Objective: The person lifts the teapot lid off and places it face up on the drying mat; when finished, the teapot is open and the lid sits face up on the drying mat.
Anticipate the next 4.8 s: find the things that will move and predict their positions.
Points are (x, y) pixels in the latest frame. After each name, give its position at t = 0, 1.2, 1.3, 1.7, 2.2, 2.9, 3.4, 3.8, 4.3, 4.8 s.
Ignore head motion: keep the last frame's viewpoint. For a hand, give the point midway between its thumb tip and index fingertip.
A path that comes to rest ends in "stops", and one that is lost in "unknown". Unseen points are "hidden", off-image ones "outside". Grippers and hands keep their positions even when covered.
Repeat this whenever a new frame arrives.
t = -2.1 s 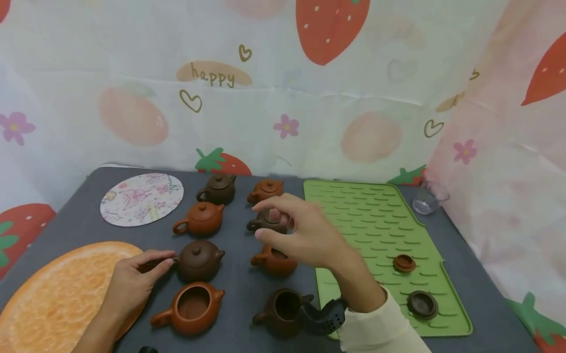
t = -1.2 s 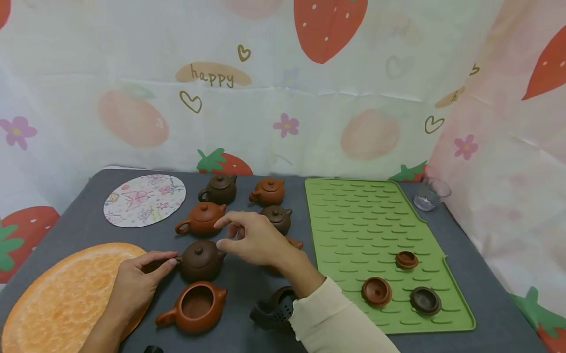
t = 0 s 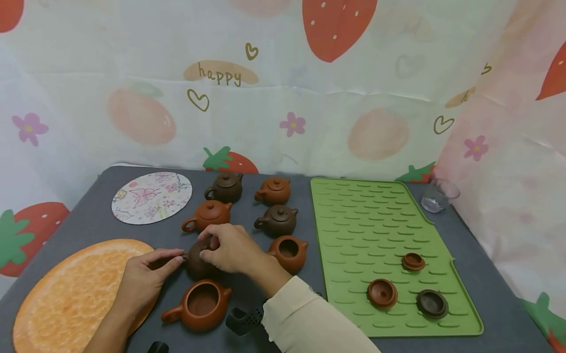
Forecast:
dark brown clay teapot lid: (201, 247) (205, 237) (208, 230) (219, 221) (230, 210) (271, 207) (306, 211) (332, 215) (356, 223) (369, 232)
right hand: (203, 243) (217, 230) (219, 227) (230, 222) (241, 207) (278, 201) (303, 207) (327, 212) (349, 221) (358, 227)

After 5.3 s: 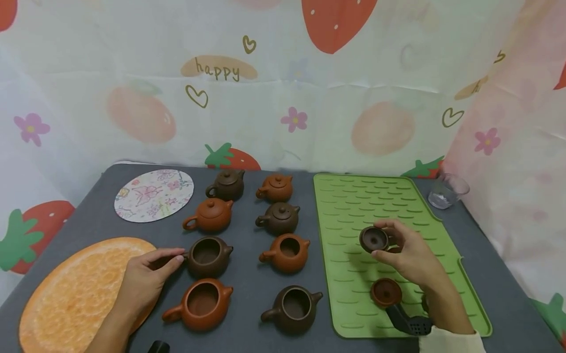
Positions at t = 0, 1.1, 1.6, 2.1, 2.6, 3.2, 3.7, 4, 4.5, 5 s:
dark brown clay teapot lid: (374, 239) (369, 255) (366, 257) stops
left hand: (189, 247) (190, 246) (189, 247) (190, 247) (188, 239) (222, 210) (245, 193) (262, 194) (265, 204) (265, 212)
right hand: (362, 235) (358, 247) (353, 249) (353, 242) (362, 225) (344, 188) (318, 180) (298, 182) (285, 192) (279, 202)

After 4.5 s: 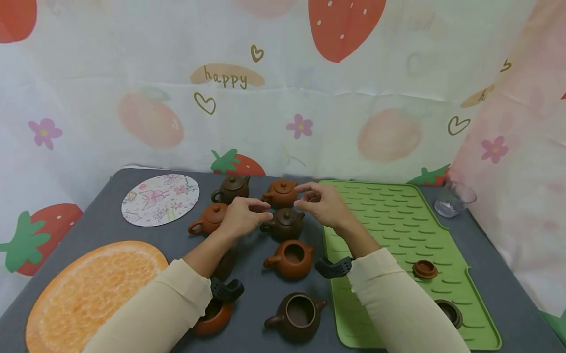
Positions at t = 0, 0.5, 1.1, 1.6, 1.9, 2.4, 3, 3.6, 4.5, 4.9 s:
small dark clay teapot lid: (287, 217) (287, 217) (284, 217) (285, 211) (291, 208) (294, 203) (300, 200) (313, 193) (354, 196) (372, 199)
right hand: (290, 197) (284, 207) (281, 212) (287, 207) (290, 206) (292, 196) (297, 197) (307, 193) (346, 195) (361, 197)

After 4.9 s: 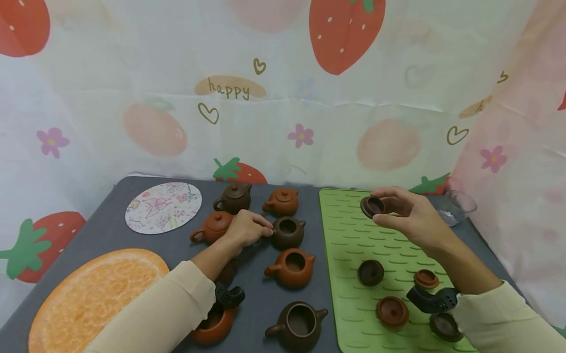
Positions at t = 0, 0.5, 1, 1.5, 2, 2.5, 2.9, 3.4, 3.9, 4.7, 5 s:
small dark clay teapot lid: (372, 207) (392, 216) (407, 230) (414, 241) (415, 248) (414, 257) stops
left hand: (270, 226) (270, 227) (270, 226) (270, 226) (270, 226) (270, 227) (270, 226) (268, 212) (252, 194) (220, 192) (215, 199)
right hand: (362, 205) (380, 213) (394, 224) (399, 234) (400, 243) (402, 249) (403, 244) (405, 224) (398, 210) (355, 194) (323, 187)

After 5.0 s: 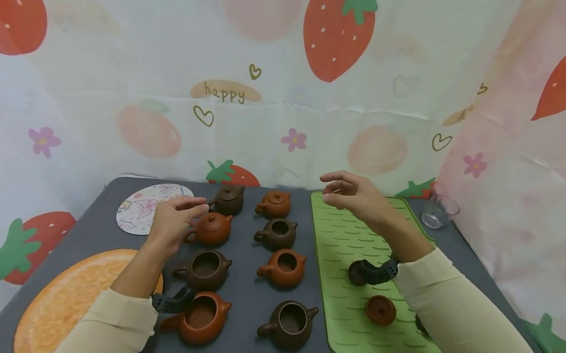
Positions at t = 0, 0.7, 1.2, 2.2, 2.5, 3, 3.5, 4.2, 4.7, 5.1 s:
red clay teapot lid: (213, 221) (213, 221) (213, 221) (210, 222) (210, 220) (208, 216) (206, 210) (213, 197) (232, 190) (252, 194)
left hand: (209, 200) (199, 211) (200, 224) stops
right hand: (315, 188) (254, 187) (226, 198) (212, 213) (211, 216) (216, 212) (216, 210) (218, 190) (234, 187) (249, 194)

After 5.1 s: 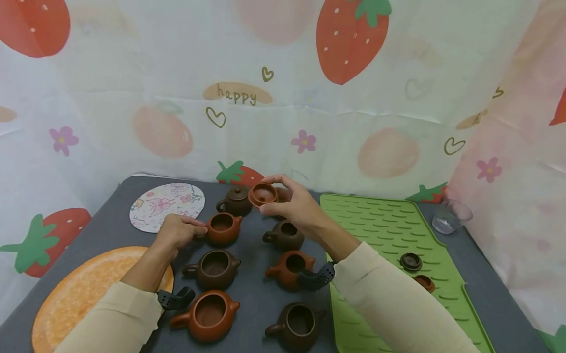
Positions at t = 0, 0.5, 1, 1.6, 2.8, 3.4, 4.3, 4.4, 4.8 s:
red clay teapot lid: (264, 195) (302, 200) (333, 203) (356, 211) (361, 242) stops
left hand: (210, 226) (209, 226) (209, 226) (210, 227) (209, 226) (209, 226) (225, 193) (231, 191) (254, 184)
right hand: (260, 195) (295, 200) (324, 202) (345, 210) (351, 236) (349, 234) (357, 209) (356, 205) (344, 194)

